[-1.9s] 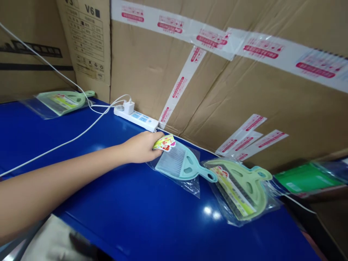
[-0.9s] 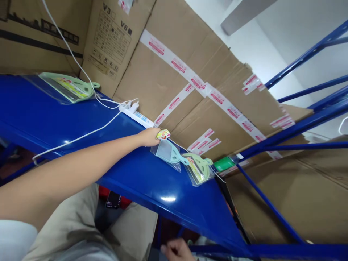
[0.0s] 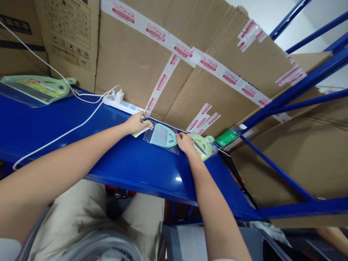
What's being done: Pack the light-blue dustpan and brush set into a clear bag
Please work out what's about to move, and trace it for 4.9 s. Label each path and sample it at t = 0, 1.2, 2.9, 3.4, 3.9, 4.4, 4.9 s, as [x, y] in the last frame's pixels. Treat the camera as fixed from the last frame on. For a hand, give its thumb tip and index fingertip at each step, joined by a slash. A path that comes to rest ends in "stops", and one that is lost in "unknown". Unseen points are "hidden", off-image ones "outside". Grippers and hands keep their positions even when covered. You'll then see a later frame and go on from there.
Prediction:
yellow printed label card: [143, 128] [143, 133] [146, 135] [145, 133] [147, 133] [147, 135] [153, 134]
left hand: [148, 126]/[148, 122] [148, 133]/[150, 126] [155, 131]/[156, 118] [149, 131]/[150, 118] [152, 131]/[153, 121] [149, 133]/[149, 121] [154, 129]/[150, 120]

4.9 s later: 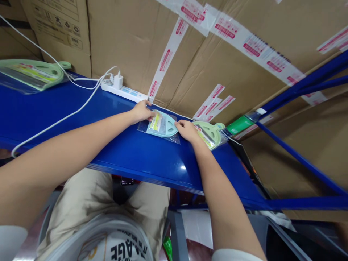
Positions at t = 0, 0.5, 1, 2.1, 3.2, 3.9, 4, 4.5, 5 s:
left hand: [156, 116]/[152, 106] [158, 122]/[158, 111] [153, 121]/[155, 110] [158, 124]/[157, 113] [158, 124]/[155, 114] [155, 126]/[157, 112] [154, 125]/[158, 114] [153, 124]/[159, 114] [149, 124]/[154, 111]
right hand: [173, 123]/[176, 130] [173, 123]/[176, 129] [172, 123]/[173, 130] [173, 124]/[174, 130] [172, 123]/[174, 130] [175, 122]/[176, 130] [174, 122]/[175, 130] [174, 123]/[175, 130] [181, 132]/[179, 131]

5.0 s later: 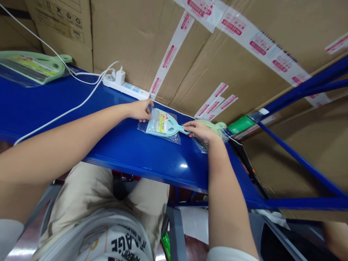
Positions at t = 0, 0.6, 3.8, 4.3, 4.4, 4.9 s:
light-blue dustpan and brush set in clear bag: [164, 124] [187, 128] [215, 132] stops
yellow printed label card: [162, 123] [184, 127] [199, 126] [199, 126] [199, 126] hidden
light-green dustpan and brush set in clear bag: [34, 67] [34, 67] hidden hidden hidden [174, 105]
right hand: [182, 130]/[181, 129] [206, 127]/[205, 123] [179, 106]/[173, 111] [174, 109]/[171, 115] [175, 110]/[171, 114] [187, 104]/[181, 110]

